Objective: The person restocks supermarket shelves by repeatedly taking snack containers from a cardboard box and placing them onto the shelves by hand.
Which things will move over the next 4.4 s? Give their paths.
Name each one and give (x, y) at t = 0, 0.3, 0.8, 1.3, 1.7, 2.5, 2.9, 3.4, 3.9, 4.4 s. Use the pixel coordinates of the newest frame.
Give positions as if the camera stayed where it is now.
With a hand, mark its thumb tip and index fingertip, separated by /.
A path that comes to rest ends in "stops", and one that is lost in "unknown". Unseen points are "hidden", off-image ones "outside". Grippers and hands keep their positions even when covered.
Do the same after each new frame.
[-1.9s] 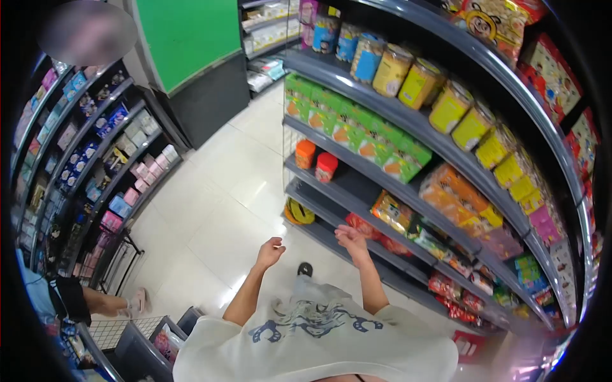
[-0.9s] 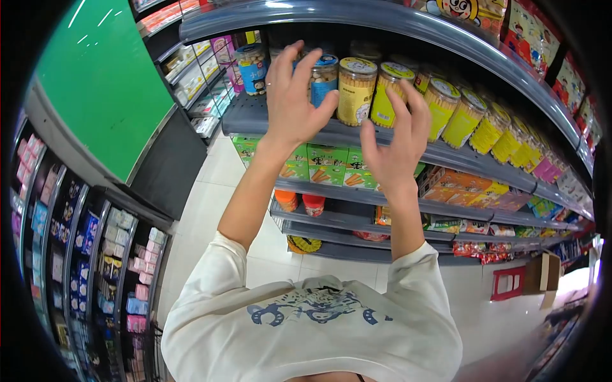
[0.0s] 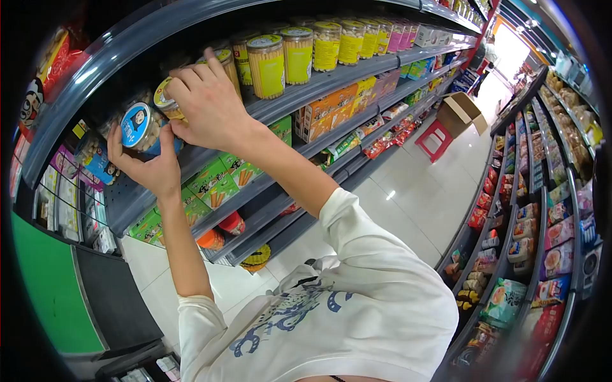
blue-label snack jar: (149, 131) (146, 132) (142, 131) (269, 214) (339, 251) (383, 192) (422, 181) (420, 160) (427, 159) (450, 138)
pale yellow biscuit stick jar: (174, 98) (175, 107) (176, 118) (349, 198) (428, 268) (456, 252) (463, 241) (464, 215) (470, 196) (482, 198)
left hand: (165, 122)/(120, 125) (156, 129)/(117, 128) (155, 138)/(104, 135) (300, 221)/(257, 208) (350, 252)/(339, 237) (388, 197)/(387, 185) (423, 184)/(427, 176) (424, 161)/(422, 151) (432, 160)/(425, 150) (452, 139)/(449, 133)
right hand: (175, 122)/(175, 93) (170, 131)/(163, 90) (174, 143)/(160, 87) (365, 213)/(374, 165) (429, 269)/(434, 258) (460, 247)/(465, 250) (465, 236)/(471, 241) (467, 211)/(471, 214) (473, 193)/(476, 194) (483, 193)/(488, 198)

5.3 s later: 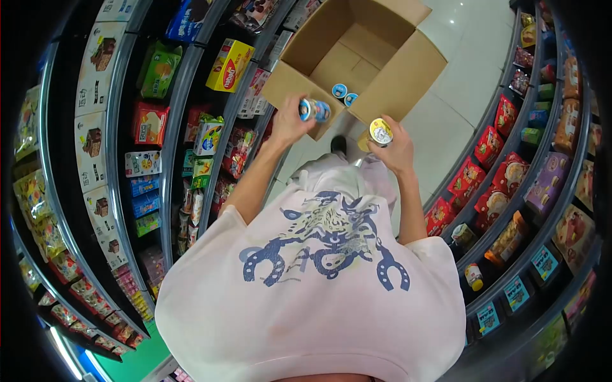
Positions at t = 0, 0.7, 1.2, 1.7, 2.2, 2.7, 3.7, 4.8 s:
blue-label snack jar: (314, 110) (323, 61) (334, 81) (334, 82) (328, 81) stops
pale yellow biscuit stick jar: (377, 135) (367, 105) (347, 108) (349, 100) (345, 70) (327, 29) (319, 75) (312, 74)
left hand: (311, 119)/(305, 97) (323, 67)/(327, 54) (332, 85)/(339, 76) (330, 89)/(338, 78) (329, 57)/(346, 49) (324, 40)/(342, 25) (315, 80)/(326, 70) (288, 182)/(287, 182)
right hand: (373, 141)/(384, 119) (357, 108)/(382, 99) (337, 104)/(362, 97) (338, 99)/(361, 90) (335, 74)/(361, 62) (330, 50)/(354, 27) (334, 134)/(347, 132) (381, 183)/(390, 177)

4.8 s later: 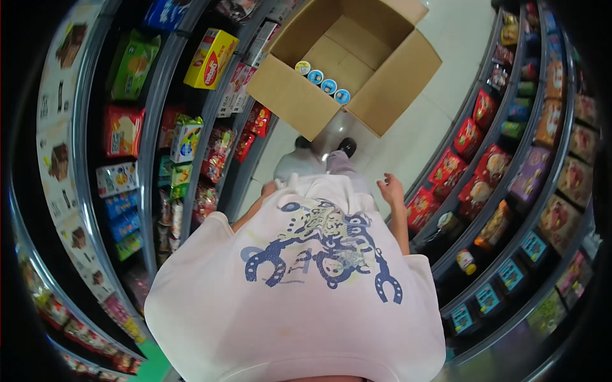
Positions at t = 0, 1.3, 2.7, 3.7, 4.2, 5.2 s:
left hand: (274, 184)/(273, 184) (300, 279)/(292, 275) (289, 302)/(288, 299) (270, 310)/(272, 307) (237, 320)/(239, 319) (156, 350)/(152, 352)
right hand: (378, 182)/(386, 175) (307, 229)/(312, 228) (245, 274)/(244, 266) (219, 305)/(219, 300) (205, 309)/(204, 304) (154, 347)/(152, 348)

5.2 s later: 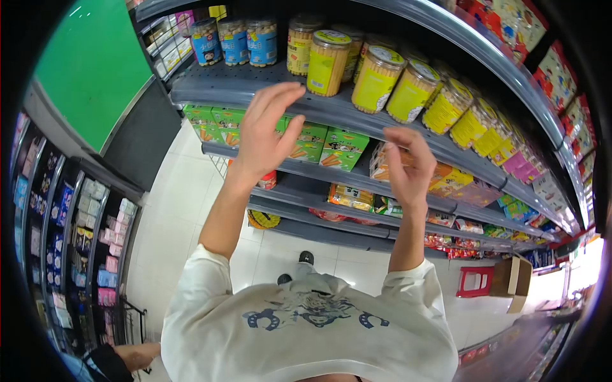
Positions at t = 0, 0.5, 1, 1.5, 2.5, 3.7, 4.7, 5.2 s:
lime-yellow biscuit stick jar: (327, 63) (327, 63) (321, 65) (307, 128) (378, 310) (455, 324) (491, 314) (501, 304)
lime-yellow biscuit stick jar: (377, 79) (377, 79) (369, 74) (343, 142) (384, 326) (455, 334) (493, 320) (499, 312)
left hand: (297, 117)/(301, 90) (336, 65)/(334, 31) (334, 83)/(317, 50) (311, 153)/(290, 138) (375, 325)/(393, 312) (454, 327)/(469, 323) (492, 316)/(501, 312) (503, 305)/(510, 302)
right hand: (389, 145)/(390, 134) (376, 75)/(396, 49) (361, 88)/(378, 66) (336, 164)/(334, 151) (378, 338)/(402, 328) (455, 336)/(469, 335) (494, 322)/(503, 321) (501, 312)/(508, 312)

